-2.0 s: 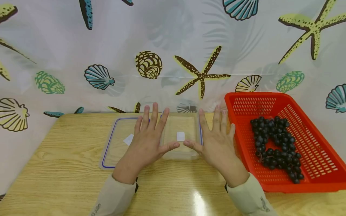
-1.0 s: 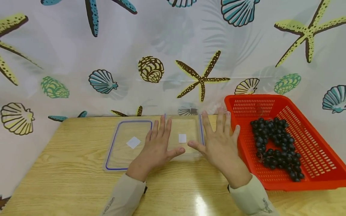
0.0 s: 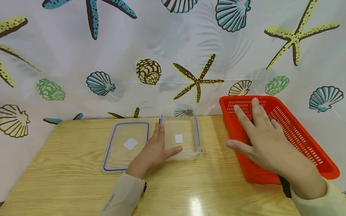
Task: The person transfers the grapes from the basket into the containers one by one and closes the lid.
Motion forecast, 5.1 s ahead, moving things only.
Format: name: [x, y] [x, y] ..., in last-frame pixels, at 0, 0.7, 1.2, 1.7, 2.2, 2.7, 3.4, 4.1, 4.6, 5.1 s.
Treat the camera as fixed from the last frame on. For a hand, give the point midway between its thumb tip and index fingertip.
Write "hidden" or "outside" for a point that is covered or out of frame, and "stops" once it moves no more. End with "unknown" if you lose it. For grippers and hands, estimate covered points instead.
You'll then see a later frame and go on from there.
bunch of dark grapes: [253, 135] [253, 135] [253, 135] [247, 139] [246, 138] [246, 139] [247, 132] [251, 123] [249, 114] [231, 113]
right hand: [216, 121] [229, 112] [226, 120] [217, 129] [217, 126] [218, 124] [219, 116] [227, 106] [227, 96] [209, 93]

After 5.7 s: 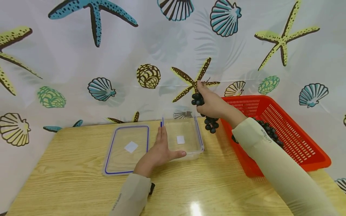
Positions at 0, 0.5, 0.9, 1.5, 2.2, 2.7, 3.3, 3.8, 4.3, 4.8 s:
bunch of dark grapes: [206, 113] [190, 119] [181, 124] [174, 128] [172, 134] [173, 135] [173, 135] [173, 136] [171, 136] [170, 134]
right hand: [186, 95] [173, 102] [166, 107] [161, 111] [157, 117] [159, 118] [159, 118] [158, 121] [162, 130] [160, 126]

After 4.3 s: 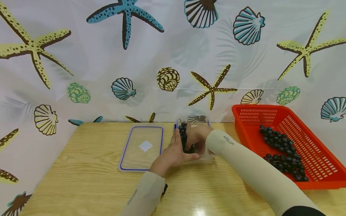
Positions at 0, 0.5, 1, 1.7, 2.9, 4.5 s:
right hand: [176, 132] [174, 128] [177, 119] [224, 104] [248, 136] [246, 136]

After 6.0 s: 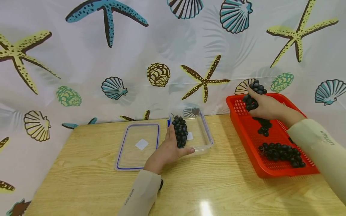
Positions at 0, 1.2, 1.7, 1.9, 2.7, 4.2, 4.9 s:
bunch of dark grapes: [259, 108] [214, 110] [201, 116] [199, 120] [196, 126] stops
right hand: [230, 100] [190, 102] [179, 109] [177, 113] [174, 120] [177, 125] [192, 107]

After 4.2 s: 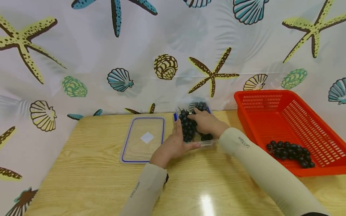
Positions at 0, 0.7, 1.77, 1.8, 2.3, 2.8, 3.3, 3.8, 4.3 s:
bunch of dark grapes: [291, 152] [291, 152] [291, 152] [291, 152] [293, 153] [292, 147] [285, 143] [284, 144] [279, 147]
right hand: [182, 120] [199, 102] [245, 120] [245, 122] [250, 136] [246, 126] [241, 125] [246, 140] [245, 143]

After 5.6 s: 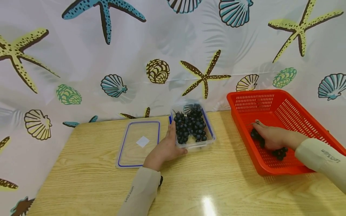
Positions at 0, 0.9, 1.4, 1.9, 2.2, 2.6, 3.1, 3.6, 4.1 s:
bunch of dark grapes: [269, 143] [257, 118] [245, 111] [237, 107] [225, 106] [209, 111] [191, 121] [186, 131] [188, 132]
right hand: [239, 131] [235, 111] [226, 103] [219, 97] [208, 97] [194, 102] [180, 115] [177, 127] [172, 129]

